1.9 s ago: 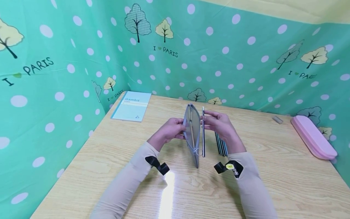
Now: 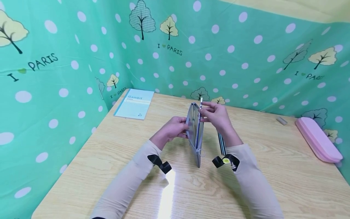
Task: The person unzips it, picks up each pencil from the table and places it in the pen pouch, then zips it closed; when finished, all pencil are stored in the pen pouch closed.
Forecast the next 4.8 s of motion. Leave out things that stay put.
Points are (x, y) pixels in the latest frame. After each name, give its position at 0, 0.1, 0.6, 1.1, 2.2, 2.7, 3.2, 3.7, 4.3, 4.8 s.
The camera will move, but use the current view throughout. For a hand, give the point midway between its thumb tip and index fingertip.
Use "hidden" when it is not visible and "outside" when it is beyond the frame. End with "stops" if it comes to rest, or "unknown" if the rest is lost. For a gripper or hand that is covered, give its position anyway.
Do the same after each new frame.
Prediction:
black and silver striped pencil: (199, 123) (199, 123) (195, 125) (196, 132) hidden hidden hidden hidden hidden hidden
right hand: (199, 106) (199, 107) (199, 109) (213, 111) (228, 125) (230, 129) (231, 132) (231, 136) (233, 131) (233, 128)

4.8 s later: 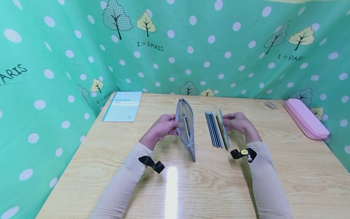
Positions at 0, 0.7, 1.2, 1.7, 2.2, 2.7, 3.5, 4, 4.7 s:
light blue pencil: (224, 127) (221, 123) (218, 121) (212, 122) (205, 123) (196, 121) (186, 119) (187, 119) (185, 130)
right hand: (222, 120) (220, 115) (214, 113) (209, 113) (204, 114) (196, 111) (185, 108) (186, 110) (208, 108)

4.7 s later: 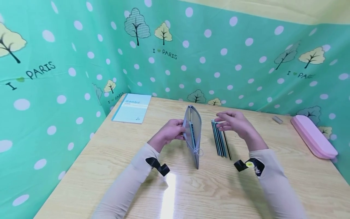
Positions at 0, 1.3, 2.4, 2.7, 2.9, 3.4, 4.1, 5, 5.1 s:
black and gold striped pencil: (226, 141) (226, 141) (231, 140) (231, 138) (231, 137) (230, 136) (230, 134) (228, 133) (226, 133)
right hand: (216, 115) (225, 132) (229, 131) (228, 130) (230, 128) (229, 126) (230, 123) (227, 120) (225, 121)

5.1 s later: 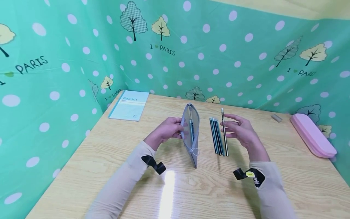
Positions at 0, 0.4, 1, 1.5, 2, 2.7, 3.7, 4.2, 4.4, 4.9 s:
black and gold striped pencil: (225, 132) (220, 131) (218, 130) (212, 125) (208, 123) (203, 124) (198, 123) stops
right hand: (224, 119) (219, 118) (217, 117) (211, 111) (206, 108) (202, 110) (200, 109) (197, 110) stops

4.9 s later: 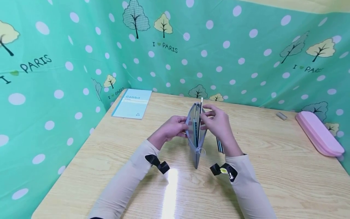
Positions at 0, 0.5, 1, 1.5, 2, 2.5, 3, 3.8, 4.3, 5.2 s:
black and gold striped pencil: (200, 122) (196, 132) hidden hidden hidden hidden hidden hidden hidden hidden
light blue pencil: hidden hidden hidden (223, 136) (223, 136) (223, 136) (223, 136) (225, 136) (228, 134) (231, 129)
right hand: (200, 110) (211, 110) (212, 114) (219, 121) (224, 127) (224, 128) (222, 128) (222, 130) (227, 125) (231, 120)

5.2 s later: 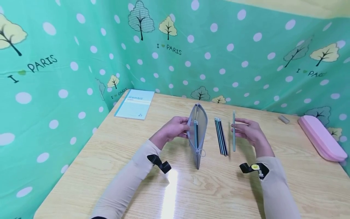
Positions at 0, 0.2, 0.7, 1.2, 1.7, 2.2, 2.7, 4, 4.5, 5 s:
light blue pencil: (234, 131) (232, 130) (231, 128) (225, 126) (220, 123) (215, 122) (206, 121) (201, 122) stops
right hand: (233, 123) (232, 121) (230, 118) (225, 116) (220, 112) (214, 111) (205, 110) (200, 112) stops

